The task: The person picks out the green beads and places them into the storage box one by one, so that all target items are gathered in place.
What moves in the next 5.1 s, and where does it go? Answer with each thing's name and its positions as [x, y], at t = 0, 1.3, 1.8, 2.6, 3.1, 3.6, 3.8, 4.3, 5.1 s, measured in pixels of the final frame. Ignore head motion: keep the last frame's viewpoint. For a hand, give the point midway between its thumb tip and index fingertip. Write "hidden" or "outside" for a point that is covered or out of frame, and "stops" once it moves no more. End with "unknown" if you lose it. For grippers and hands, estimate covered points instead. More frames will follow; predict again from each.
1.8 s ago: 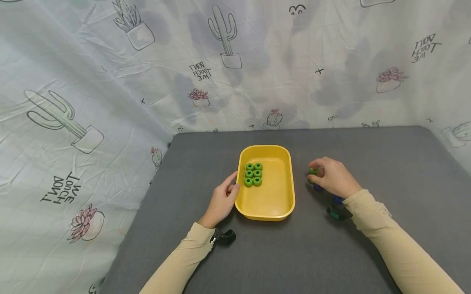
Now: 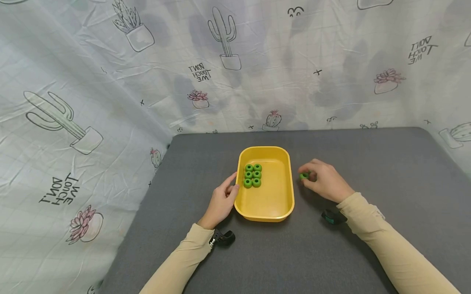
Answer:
green bead: [304, 176] [293, 174] [276, 171] [251, 177] [247, 182] [247, 187] stops
right hand: [300, 178] [288, 177] [272, 175] [246, 180] [242, 187] [242, 192] [242, 192] [243, 188] [252, 174]

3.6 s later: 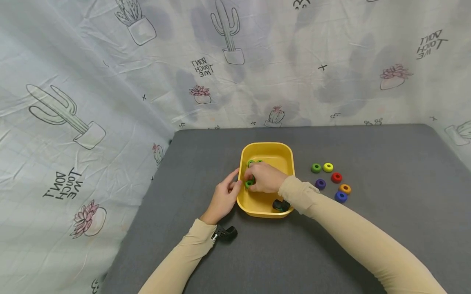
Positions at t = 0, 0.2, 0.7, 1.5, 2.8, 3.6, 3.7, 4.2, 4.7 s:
right hand: [245, 188] [245, 188] [246, 184] [255, 170] [305, 156] [314, 161] [314, 162] [311, 168] [311, 171]

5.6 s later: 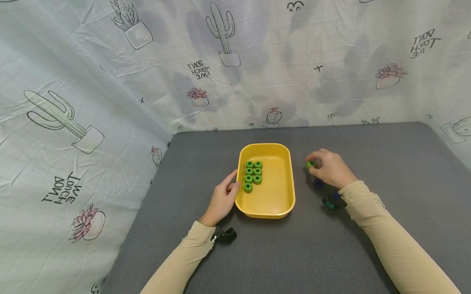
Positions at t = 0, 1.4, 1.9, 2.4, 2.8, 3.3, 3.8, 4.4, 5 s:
green bead: [310, 165] [290, 165] [271, 175] [261, 180] [259, 182] [259, 185] stops
right hand: [307, 166] [285, 168] [267, 179] [257, 184] [255, 186] stops

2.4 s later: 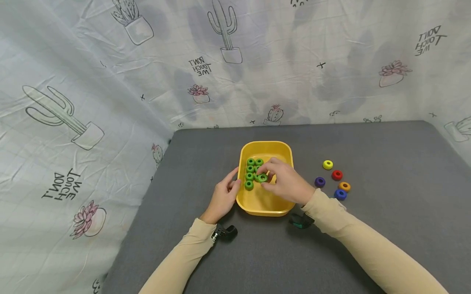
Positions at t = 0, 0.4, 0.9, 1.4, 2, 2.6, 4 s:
right hand: [258, 182] [256, 184] [255, 185] [254, 187] [255, 186] [255, 185] [300, 145]

